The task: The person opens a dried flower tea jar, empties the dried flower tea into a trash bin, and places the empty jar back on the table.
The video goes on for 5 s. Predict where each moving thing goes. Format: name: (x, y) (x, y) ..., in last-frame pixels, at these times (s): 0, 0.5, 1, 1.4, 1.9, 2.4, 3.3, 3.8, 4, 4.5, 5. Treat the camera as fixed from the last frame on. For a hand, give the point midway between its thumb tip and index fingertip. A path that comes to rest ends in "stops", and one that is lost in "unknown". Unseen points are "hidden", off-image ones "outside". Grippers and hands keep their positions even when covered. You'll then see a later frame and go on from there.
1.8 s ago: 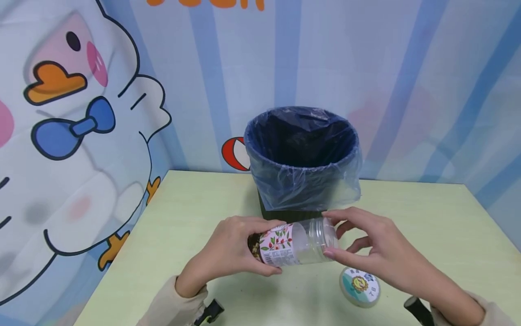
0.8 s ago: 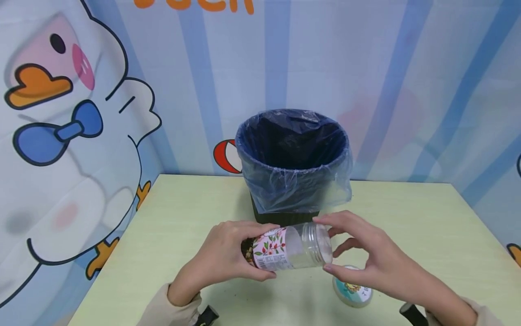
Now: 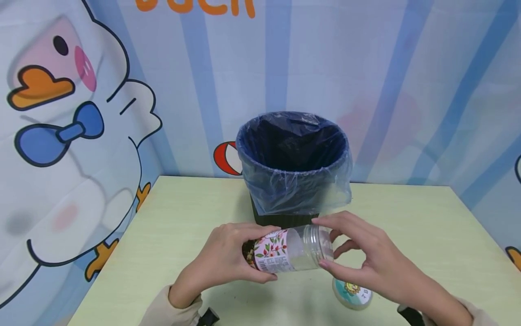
clear jar lid with white liner: (323, 246) (325, 247) (325, 247) (327, 247) (327, 247) (328, 247) (330, 248) (334, 247) (338, 246) (343, 246) (345, 249)
right hand: (311, 236) (314, 241) (314, 233) (316, 243) (314, 233) (317, 247) (317, 239) (322, 240) (325, 238) (331, 239) (332, 241)

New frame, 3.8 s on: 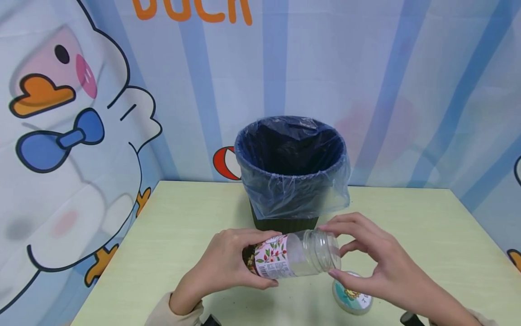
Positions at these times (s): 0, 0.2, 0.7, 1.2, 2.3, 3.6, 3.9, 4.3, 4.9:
clear jar lid with white liner: (332, 251) (336, 249) (341, 249) (343, 252) (347, 263) (335, 289) (331, 298) (329, 305) (328, 309)
right hand: (320, 243) (323, 242) (329, 242) (330, 245) (331, 251) (319, 278) (315, 286) (312, 291) (310, 298)

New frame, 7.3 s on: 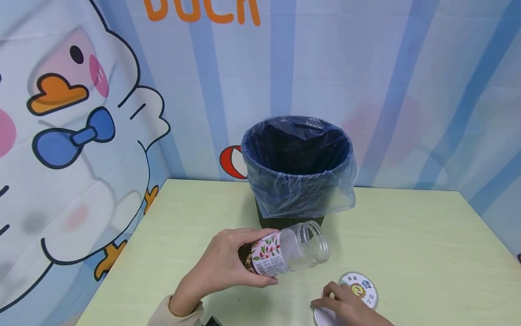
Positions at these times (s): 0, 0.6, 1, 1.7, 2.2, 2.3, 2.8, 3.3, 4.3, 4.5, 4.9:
clear flower tea jar with floral label: (282, 250) (281, 249) (278, 247) (274, 243) (270, 238) (268, 237) (261, 226) (254, 218) (249, 212) stops
left hand: (276, 250) (275, 248) (274, 247) (270, 242) (265, 237) (264, 236) (258, 227) (252, 221) (247, 216) stops
right hand: (309, 308) (310, 307) (313, 297) (324, 278) (332, 261) (335, 257) (345, 241) (351, 231) (364, 192) (364, 186) (361, 171)

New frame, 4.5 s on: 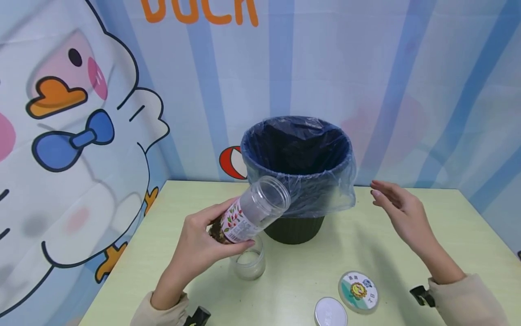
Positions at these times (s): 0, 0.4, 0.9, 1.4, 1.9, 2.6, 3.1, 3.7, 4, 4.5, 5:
clear flower tea jar with floral label: (249, 213) (249, 213) (251, 213) (249, 211) (244, 203) (239, 189) (244, 183) (244, 171) (243, 168) (243, 160) (242, 156)
left hand: (247, 216) (248, 217) (249, 217) (248, 215) (243, 209) (237, 197) (240, 191) (241, 182) (239, 180) (239, 170) (238, 164)
right hand: (364, 186) (360, 170) (347, 147) (339, 139) (340, 138) unknown

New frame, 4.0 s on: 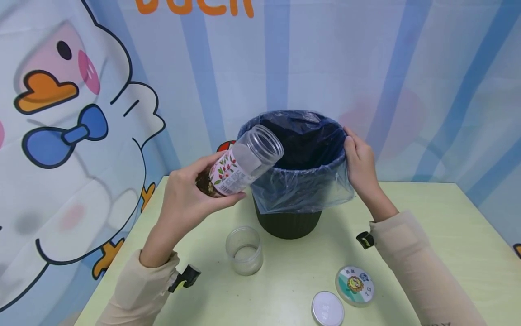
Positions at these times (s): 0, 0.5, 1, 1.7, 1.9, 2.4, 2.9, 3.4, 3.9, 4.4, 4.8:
clear flower tea jar with floral label: (239, 164) (239, 155) (237, 152) (239, 143) (242, 141) (249, 137) (254, 136) stops
left hand: (235, 176) (235, 166) (233, 160) (232, 150) (234, 147) (242, 143) (245, 141) (245, 138) stops

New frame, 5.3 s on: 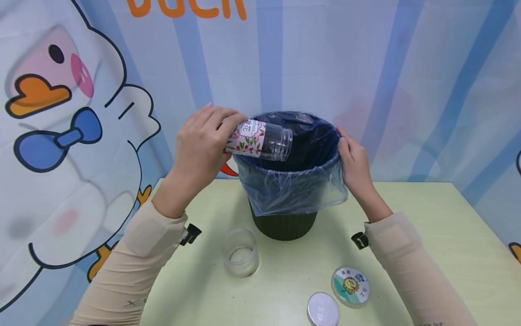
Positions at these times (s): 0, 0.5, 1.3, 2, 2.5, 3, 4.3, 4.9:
clear flower tea jar with floral label: (251, 138) (250, 139) (251, 140) (252, 141) (254, 138) (254, 137) (253, 129) (255, 127)
left hand: (240, 135) (239, 135) (240, 132) (241, 129) (245, 127) (247, 126) (251, 118) (256, 114)

